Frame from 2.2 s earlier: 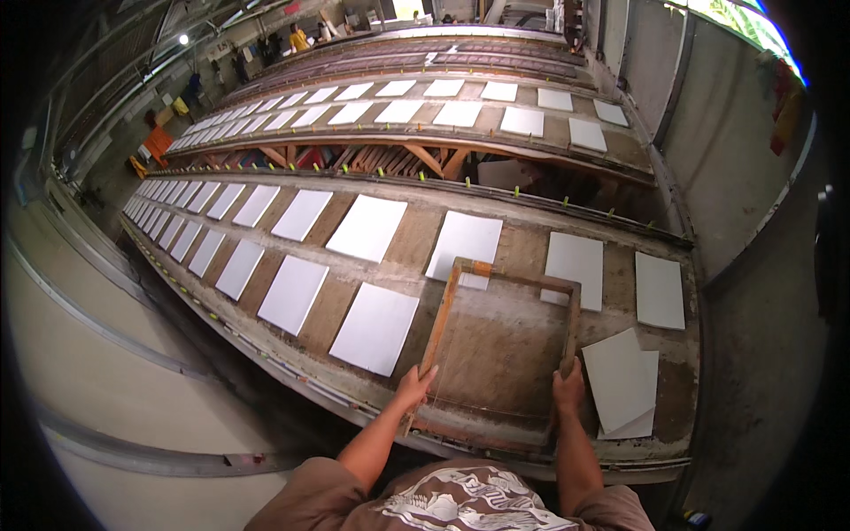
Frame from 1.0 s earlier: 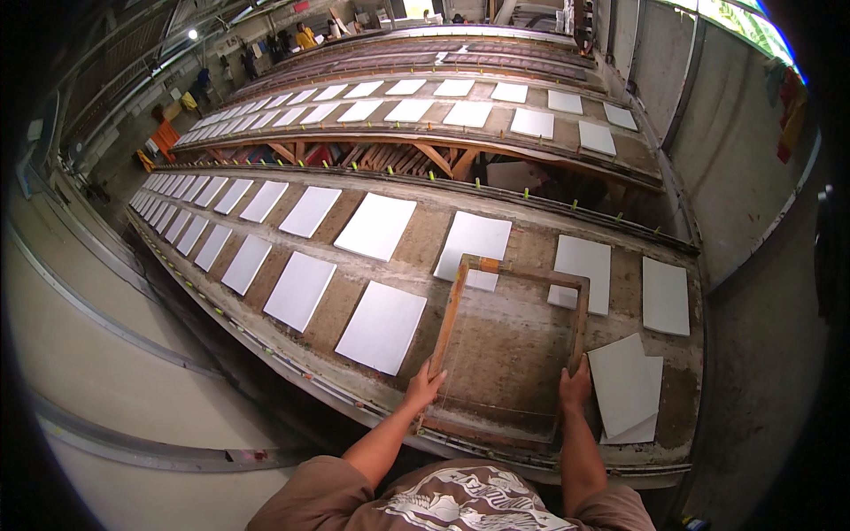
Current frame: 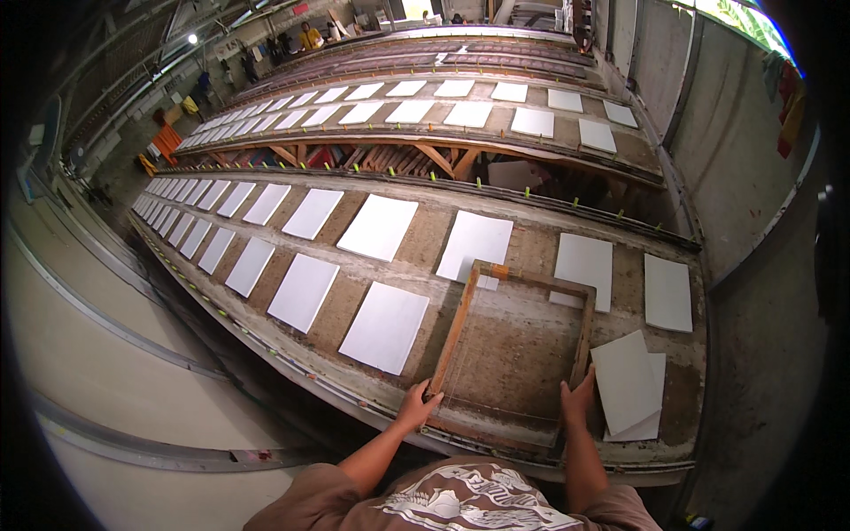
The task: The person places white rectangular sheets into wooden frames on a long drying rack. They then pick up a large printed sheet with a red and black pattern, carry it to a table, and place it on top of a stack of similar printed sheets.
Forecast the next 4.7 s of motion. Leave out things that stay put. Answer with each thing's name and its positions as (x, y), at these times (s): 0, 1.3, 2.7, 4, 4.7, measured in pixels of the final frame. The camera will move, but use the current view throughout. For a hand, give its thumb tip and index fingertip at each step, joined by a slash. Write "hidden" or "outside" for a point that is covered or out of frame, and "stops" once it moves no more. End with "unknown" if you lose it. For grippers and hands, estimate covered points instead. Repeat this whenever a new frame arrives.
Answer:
white rectangular sheet: (627, 381) (643, 380) (644, 381) (578, 329) (502, 352)
left hand: (441, 396)/(428, 380) (433, 400)/(423, 377) (589, 378)/(581, 368) (553, 369)/(549, 357) (474, 336)/(475, 328)
right hand: (566, 384)/(595, 365) (616, 391)/(636, 383) (605, 370)/(635, 357) (598, 362)/(606, 357) (548, 337)/(555, 320)

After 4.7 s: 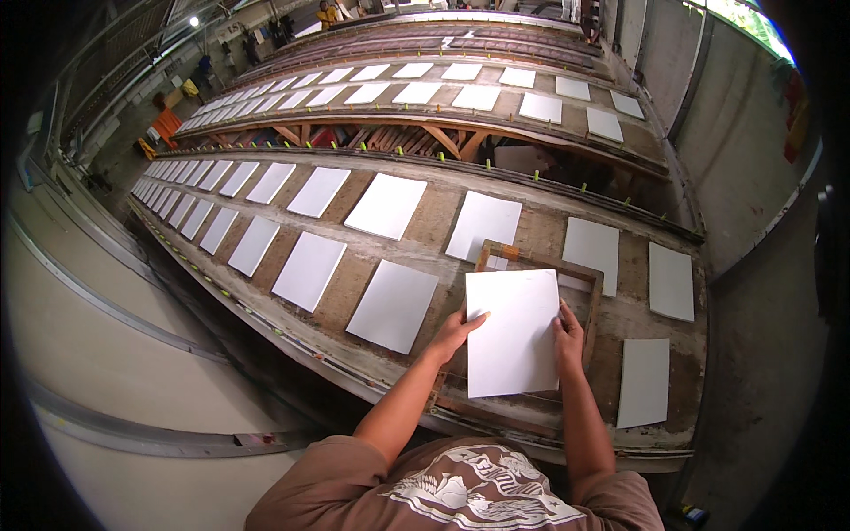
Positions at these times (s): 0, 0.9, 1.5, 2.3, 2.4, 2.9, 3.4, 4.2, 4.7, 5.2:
white rectangular sheet: (513, 332) (499, 296) (520, 311) (514, 343) stops
left hand: (485, 315)/(485, 308) (445, 290)/(449, 285) (456, 321)/(449, 307) (474, 360)/(469, 330) (472, 361)/(468, 330) (472, 362)/(472, 336) (471, 361)/(471, 339) (515, 364)/(515, 337) (512, 374)/(512, 347) (508, 364)/(508, 342)
right hand: (557, 319)/(563, 302) (569, 296)/(583, 291) (556, 322)/(564, 314) (549, 345)/(557, 336) (546, 346)/(555, 336) (545, 348)/(556, 337) (544, 349)/(555, 341) (529, 355)/(543, 342) (533, 305)/(541, 290) (513, 333)/(523, 315)

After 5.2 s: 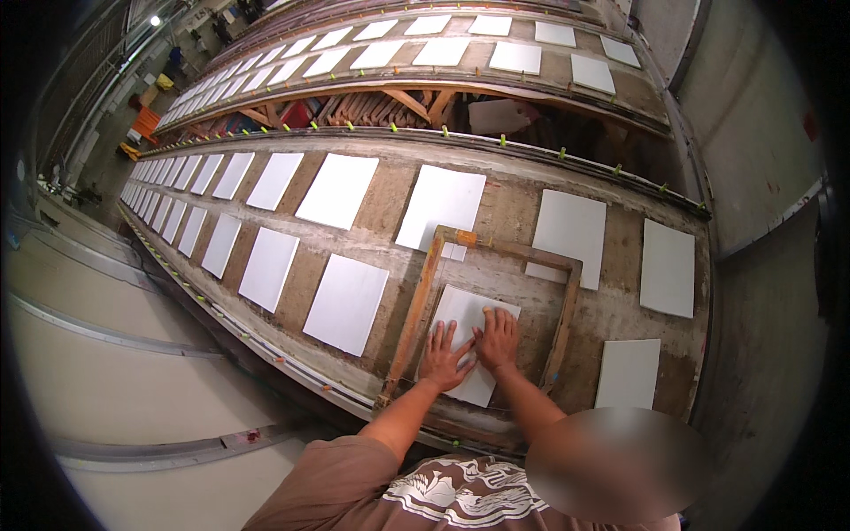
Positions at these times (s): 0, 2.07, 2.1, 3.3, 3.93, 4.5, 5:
wooden frame: (482, 332) (482, 332) (482, 332) (478, 333) (542, 355) (577, 354) (572, 359)
white rectangular sheet: (627, 377) (656, 278) (658, 277) (671, 270) stops
left hand: (473, 362)/(474, 337) (621, 358)/(609, 347) (619, 359)/(607, 349) (405, 323)/(392, 322) (464, 354)/(452, 350) (493, 350)/(482, 348) (496, 367)/(486, 364)
right hand: (478, 328)/(489, 308) (678, 309)/(674, 309) (679, 306)/(674, 306) (538, 365)/(563, 348) (596, 376)/(618, 355) (626, 372)/(640, 355) (662, 299)/(655, 302)

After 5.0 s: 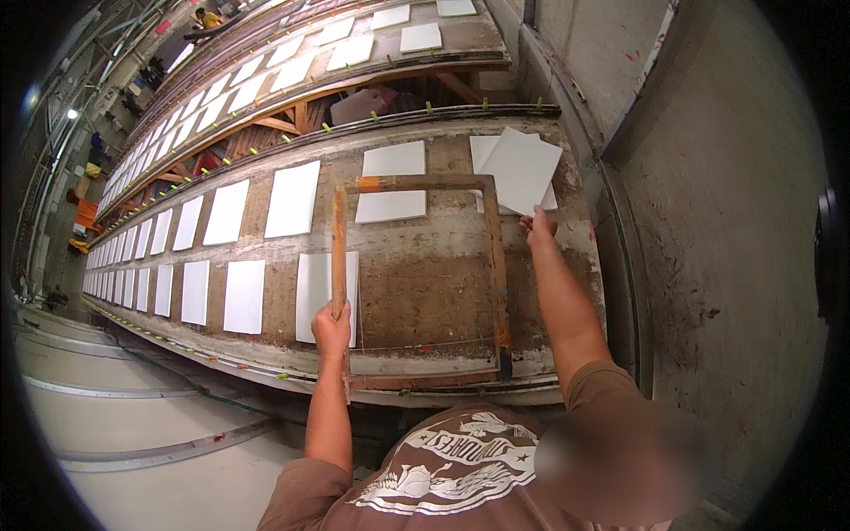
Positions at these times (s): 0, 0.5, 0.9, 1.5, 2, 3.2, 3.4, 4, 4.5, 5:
wooden frame: (421, 281) (439, 277) (446, 271) (466, 286) stops
white rectangular sheet: (521, 171) (519, 161) (525, 150) (525, 150) (525, 150) (530, 145) (556, 130) (484, 273) (471, 267) (462, 286)
left hand: (346, 304)/(341, 306) (366, 297)/(358, 296) (376, 292)/(368, 290) (403, 303)/(394, 301) (405, 305)/(392, 301) (416, 293)/(384, 279) (418, 290)/(386, 277) (462, 269)/(451, 260) (435, 268)/(420, 248) (425, 304)/(393, 280)
right hand: (534, 204)/(531, 211) (532, 194)/(533, 199) (517, 250)/(535, 239) (537, 275)/(554, 255) (539, 280)/(556, 256) (564, 172)/(572, 179) (599, 155)/(598, 159) (483, 215)/(481, 201) (499, 261)/(524, 241) (486, 276)/(505, 257)

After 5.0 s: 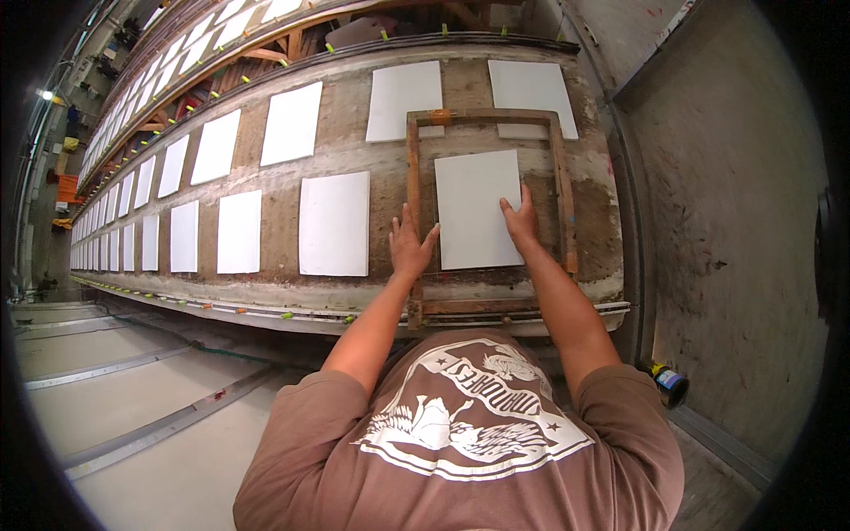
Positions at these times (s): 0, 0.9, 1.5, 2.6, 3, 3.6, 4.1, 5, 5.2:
right hand: (501, 201)/(520, 182) (499, 205)/(522, 191) (500, 210)/(522, 194) (491, 218)/(517, 199) (482, 152)/(498, 134) (476, 216)/(489, 193) (445, 177)/(452, 152) (480, 206)/(492, 184) (473, 218)/(484, 195)

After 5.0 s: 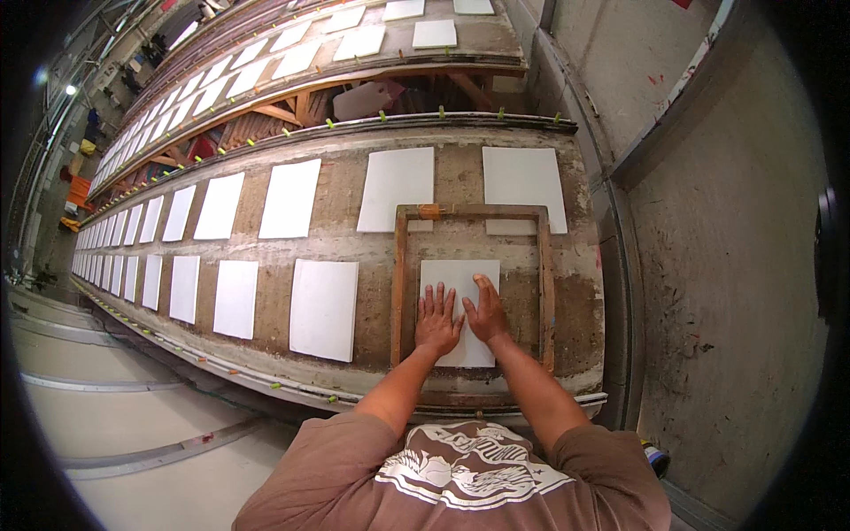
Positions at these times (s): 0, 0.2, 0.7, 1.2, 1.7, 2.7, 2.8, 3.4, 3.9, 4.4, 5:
wooden frame: (473, 305) (473, 305) (473, 305) (471, 306) (472, 294) (525, 299) (538, 296) (555, 278) (523, 278) (496, 281) (492, 279)
left hand: (462, 315)/(451, 288) (458, 319)/(450, 294) (462, 318)/(447, 285) (398, 328)/(378, 320) (401, 318)/(386, 307) (456, 345)/(451, 357) (472, 349)/(469, 359) (492, 348)/(463, 342) (489, 373)/(465, 364) (483, 382)/(456, 378) (507, 376)/(481, 381)
right hand: (465, 301)/(478, 279) (457, 313)/(469, 290) (476, 315)/(488, 294) (525, 323)/(550, 301) (535, 315)/(556, 300) (591, 283)/(600, 258) (603, 278)/(608, 252) (621, 262)/(630, 220) (593, 242)/(580, 228) (564, 230)/(546, 212) (536, 207)/(514, 183)

